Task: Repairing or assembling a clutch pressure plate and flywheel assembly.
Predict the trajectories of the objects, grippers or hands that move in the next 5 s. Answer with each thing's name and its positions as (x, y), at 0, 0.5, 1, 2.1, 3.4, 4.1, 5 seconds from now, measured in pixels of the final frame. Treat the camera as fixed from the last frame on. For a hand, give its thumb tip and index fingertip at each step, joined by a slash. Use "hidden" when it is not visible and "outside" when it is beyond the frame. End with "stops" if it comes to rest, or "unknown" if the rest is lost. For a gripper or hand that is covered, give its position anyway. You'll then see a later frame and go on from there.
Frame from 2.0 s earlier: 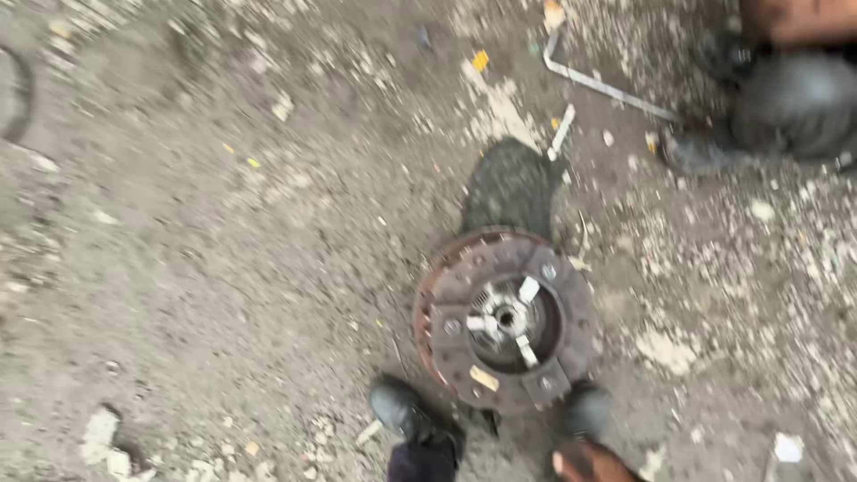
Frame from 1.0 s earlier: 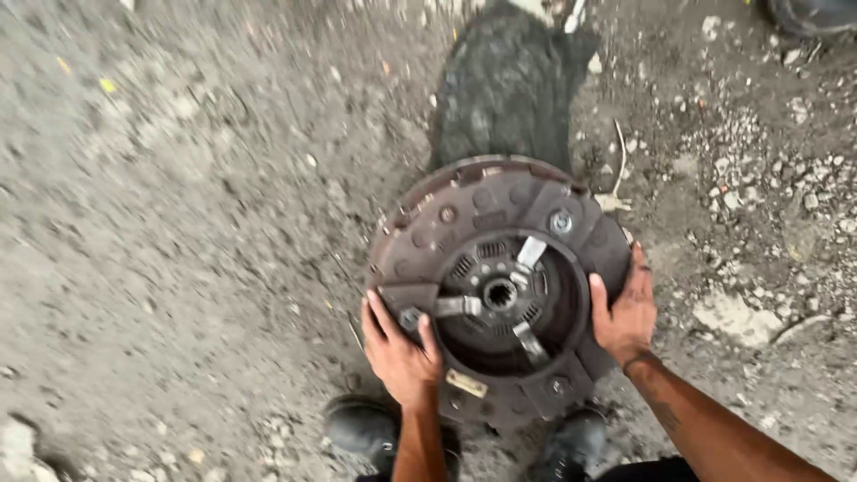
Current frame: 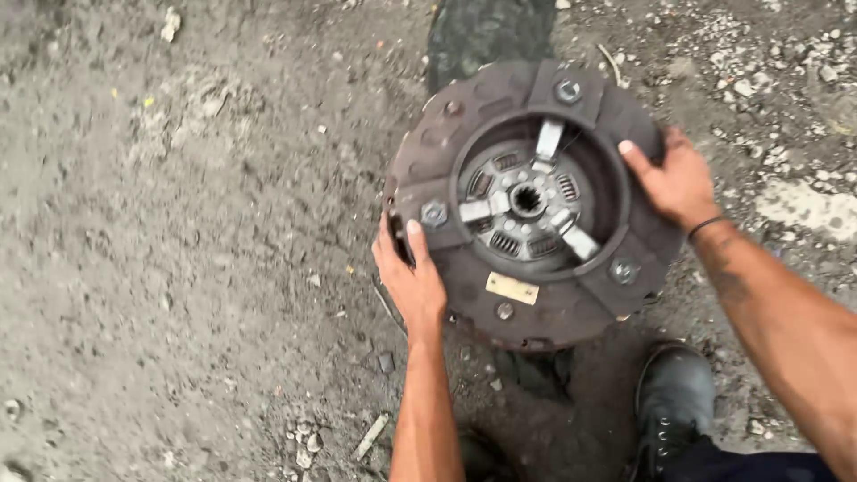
round rusty clutch pressure plate: (533, 198) (515, 197) (522, 189) (518, 188) (524, 190) (528, 181) (514, 183)
left hand: (415, 225)/(380, 212) (406, 260)/(367, 240) (418, 254)/(377, 237) (402, 264)/(406, 268) (412, 264)/(414, 269) (324, 266)/(332, 254) (370, 204)/(378, 212)
right hand: (622, 146)/(662, 123) (666, 177)/(676, 150) (691, 226)/(693, 198) (646, 205)/(670, 183) (731, 289)/(742, 251) (660, 216)/(688, 203) (689, 171)/(671, 165)

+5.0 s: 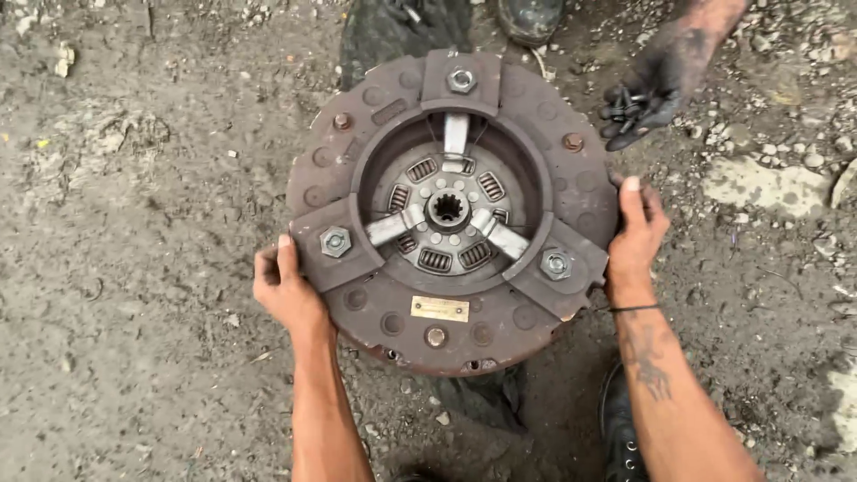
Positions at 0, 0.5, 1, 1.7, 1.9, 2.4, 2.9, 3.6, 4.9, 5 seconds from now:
round rusty clutch pressure plate: (451, 208) (458, 205) (451, 213) (456, 199) (454, 198) (439, 211) (435, 197) (435, 195) (445, 199) (445, 199)
left hand: (283, 238)/(296, 247) (299, 234)/(301, 245) (299, 240)/(301, 253) (304, 239)/(308, 249) (305, 235)/(310, 248) (302, 232)/(295, 254) (300, 251)/(292, 250) (318, 256)/(282, 244) (314, 244)/(301, 252) (316, 242)/(301, 252)
right hand: (632, 181)/(615, 177) (724, 205)/(682, 174) (679, 198)/(663, 169) (598, 148)/(606, 138) (537, 158)/(568, 141) (397, 292)/(439, 287) (578, 192)/(568, 184) (596, 201)/(589, 187) (596, 239)/(604, 252) (597, 233)/(605, 253)

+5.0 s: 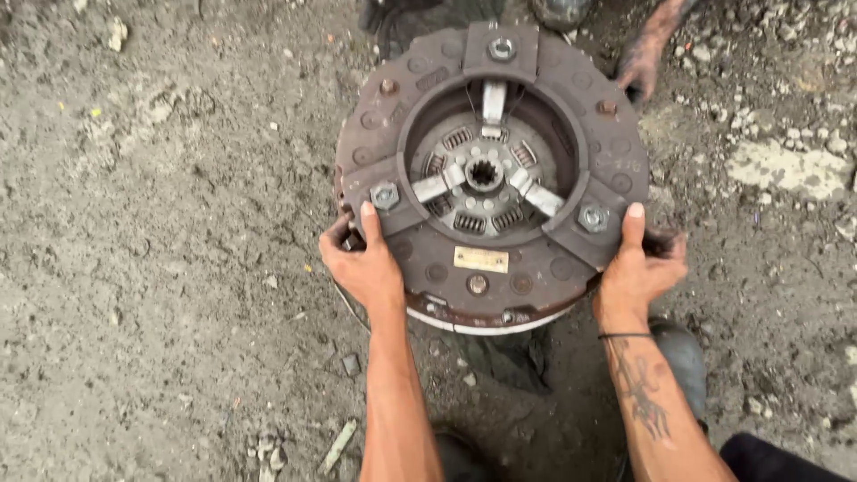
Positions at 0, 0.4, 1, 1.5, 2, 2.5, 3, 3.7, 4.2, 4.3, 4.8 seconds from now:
left hand: (368, 207)/(350, 218) (370, 206)/(352, 217) (369, 208)/(353, 218) (374, 211)/(357, 219) (377, 218)/(352, 211) (379, 221)/(346, 213) (316, 269)/(324, 246) (316, 268)/(334, 237) (319, 270)/(337, 239) (318, 271)/(336, 238) (323, 275)/(338, 242)
right hand: (638, 208)/(644, 228) (639, 212)/(641, 241) (694, 219)/(679, 221) (722, 194)/(714, 158) (686, 175)/(653, 162) (635, 183)/(635, 189) (756, 179)/(705, 153) (745, 140)/(687, 140) (688, 156)/(680, 122) (692, 156)/(682, 126) (721, 121)/(709, 90)

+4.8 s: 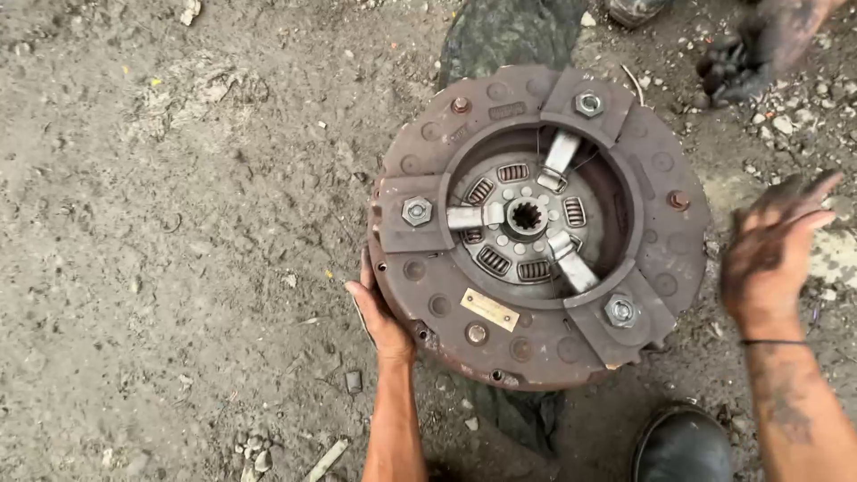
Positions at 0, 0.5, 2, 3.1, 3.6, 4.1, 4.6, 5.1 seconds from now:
round rusty clutch pressure plate: (538, 220) (534, 231) (537, 218) (553, 231) stops
small dark bolt: hidden hidden (528, 389) (763, 355) (690, 367) (599, 381) (611, 386) (607, 386)
left hand: (347, 286)/(369, 250) (364, 267)/(349, 245) (462, 210)/(413, 183) (419, 247)/(420, 191) (384, 280)/(396, 216) (377, 288)/(376, 223) (357, 288)/(354, 226) (361, 287)/(358, 226)
right hand: (835, 216)/(822, 173) (831, 113)/(766, 129) (536, 408)/(531, 376) (751, 374)/(751, 340) (695, 388)/(704, 357) (608, 401)/(608, 372) (617, 407)/(616, 379) (603, 407)/(624, 383)

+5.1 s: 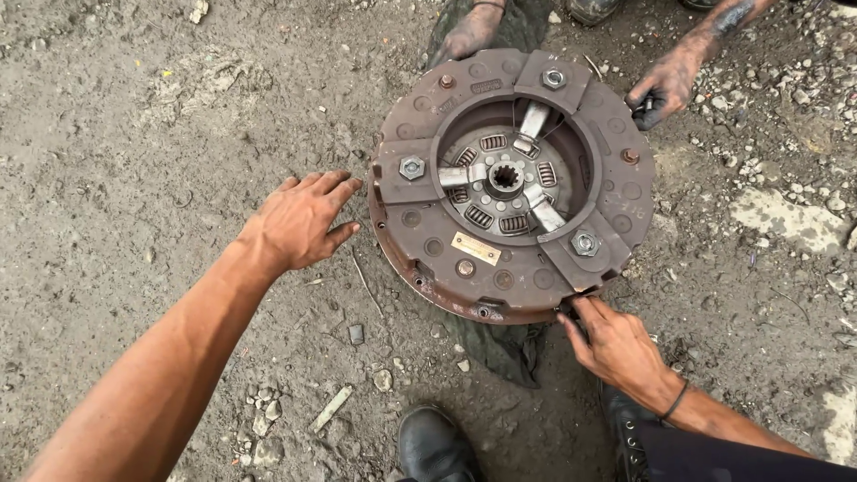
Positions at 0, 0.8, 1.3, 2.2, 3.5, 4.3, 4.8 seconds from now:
round rusty clutch pressure plate: (513, 177) (513, 177) (510, 175) (528, 160) (511, 176) stops
left hand: (358, 229)/(354, 182) (378, 215)/(377, 165) (588, 248)/(548, 209) (604, 242)/(554, 222) (602, 242)/(540, 227) (607, 250)/(548, 229) (613, 251)/(550, 229)
right hand: (561, 325)/(577, 306) (559, 311)/(575, 308) (561, 307)/(576, 293) (674, 181)/(681, 144) (571, 199)/(578, 199) (679, 166)/(689, 137) (688, 173)/(694, 143)

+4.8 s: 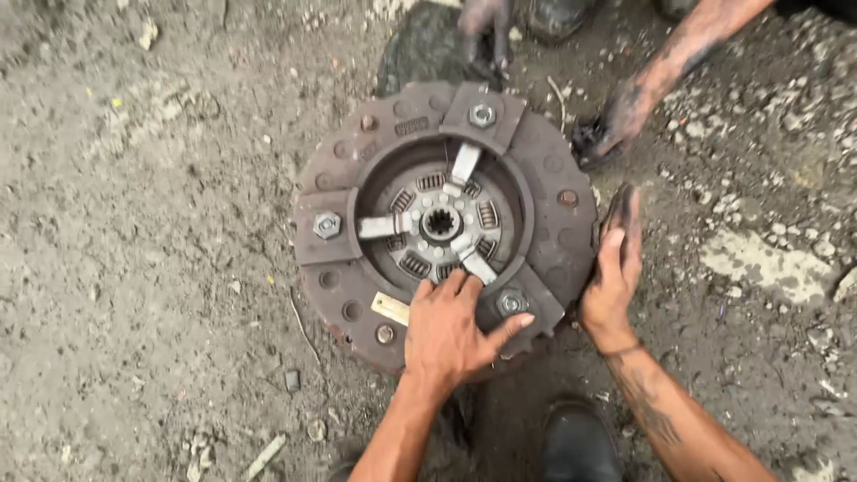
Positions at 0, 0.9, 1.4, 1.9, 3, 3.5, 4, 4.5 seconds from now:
left hand: (530, 324)/(473, 287) (536, 326)/(480, 283) (537, 327)/(482, 281) (535, 325)/(478, 281) (511, 307)/(467, 280) (507, 307)/(461, 289) (511, 315)/(463, 291) (512, 316)/(464, 292)
right hand: (624, 234)/(639, 193) (507, 375)/(528, 362) (507, 383)/(530, 357) (507, 381)/(522, 373) (696, 294)/(689, 243) (706, 296)/(695, 248) (504, 379)/(512, 352) (498, 375)/(514, 356)

